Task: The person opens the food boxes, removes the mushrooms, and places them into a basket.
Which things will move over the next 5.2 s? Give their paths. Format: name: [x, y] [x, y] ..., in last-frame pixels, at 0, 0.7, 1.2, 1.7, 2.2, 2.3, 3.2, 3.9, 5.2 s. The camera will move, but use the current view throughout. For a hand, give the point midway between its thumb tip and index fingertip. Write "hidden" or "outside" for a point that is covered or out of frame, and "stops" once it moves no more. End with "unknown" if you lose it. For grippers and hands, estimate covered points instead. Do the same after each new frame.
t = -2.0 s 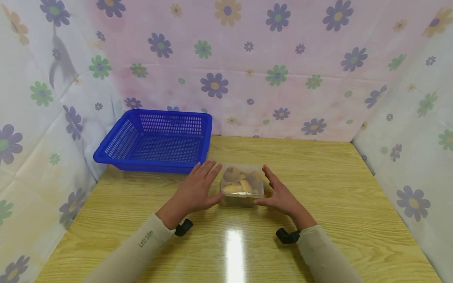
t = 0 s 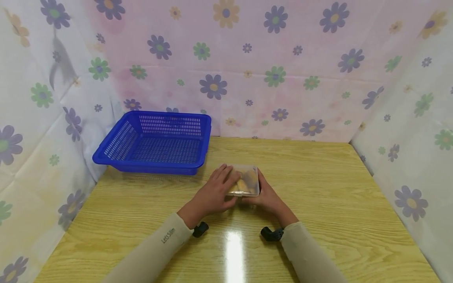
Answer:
left hand: [234, 186] [236, 187] [236, 187] [234, 185] [229, 178] [228, 175] [224, 158] [222, 152] [222, 160]

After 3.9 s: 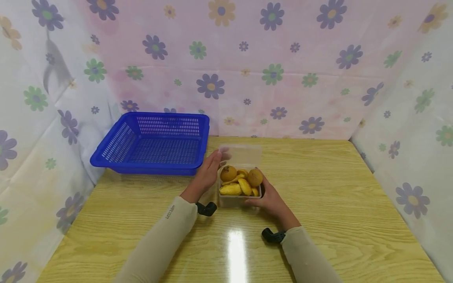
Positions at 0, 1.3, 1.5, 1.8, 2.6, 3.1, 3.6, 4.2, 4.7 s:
left hand: [220, 152] [221, 160] [220, 161] [220, 162] [219, 159] [219, 160] [220, 162] [226, 166] [229, 169]

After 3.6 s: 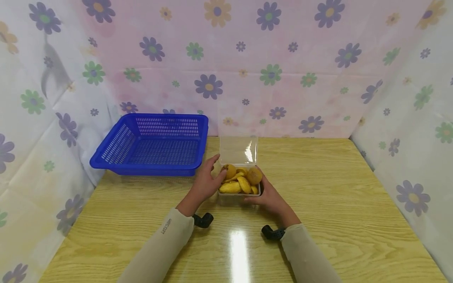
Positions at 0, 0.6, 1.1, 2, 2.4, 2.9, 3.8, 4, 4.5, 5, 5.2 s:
yellow-brown mushroom with thick stem: [229, 171] [229, 171] [228, 171] [229, 172] [230, 171] [228, 168] [222, 162] [219, 159] [209, 155] [199, 151] [194, 149]
left hand: [219, 162] [224, 166] [228, 170] [229, 172] [229, 171] [227, 167] [218, 157] [214, 155] [202, 150] [191, 145] [187, 143]

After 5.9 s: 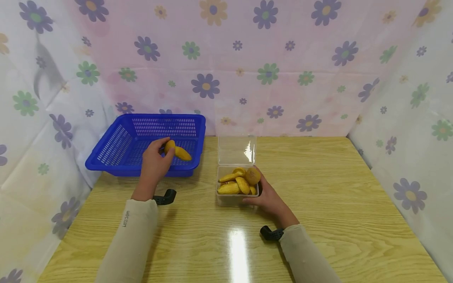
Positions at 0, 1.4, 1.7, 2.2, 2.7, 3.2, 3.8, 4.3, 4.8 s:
yellow-brown mushroom with thick stem: [177, 151] [173, 157] [170, 160] stops
left hand: [168, 143] [172, 150] [175, 149] [186, 151] [202, 157] [216, 167] [230, 179] [237, 184] [240, 185]

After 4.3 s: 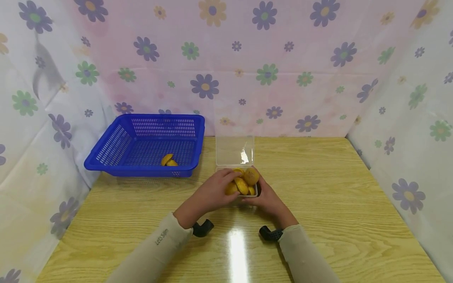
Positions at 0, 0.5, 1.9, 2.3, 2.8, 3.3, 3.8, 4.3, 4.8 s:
yellow-brown mushroom with thick stem: [236, 187] [237, 188] [236, 183] [231, 176] [221, 168] [208, 162] [199, 156] [191, 152] [183, 150]
left hand: [236, 185] [239, 185] [238, 182] [231, 175] [221, 166] [209, 160] [199, 154] [190, 149] [181, 147]

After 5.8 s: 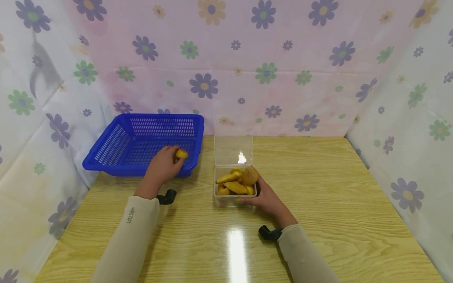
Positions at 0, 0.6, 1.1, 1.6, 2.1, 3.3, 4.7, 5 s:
left hand: [177, 153] [179, 153] [187, 154] [194, 156] [206, 162] [225, 173] [228, 178] [228, 177]

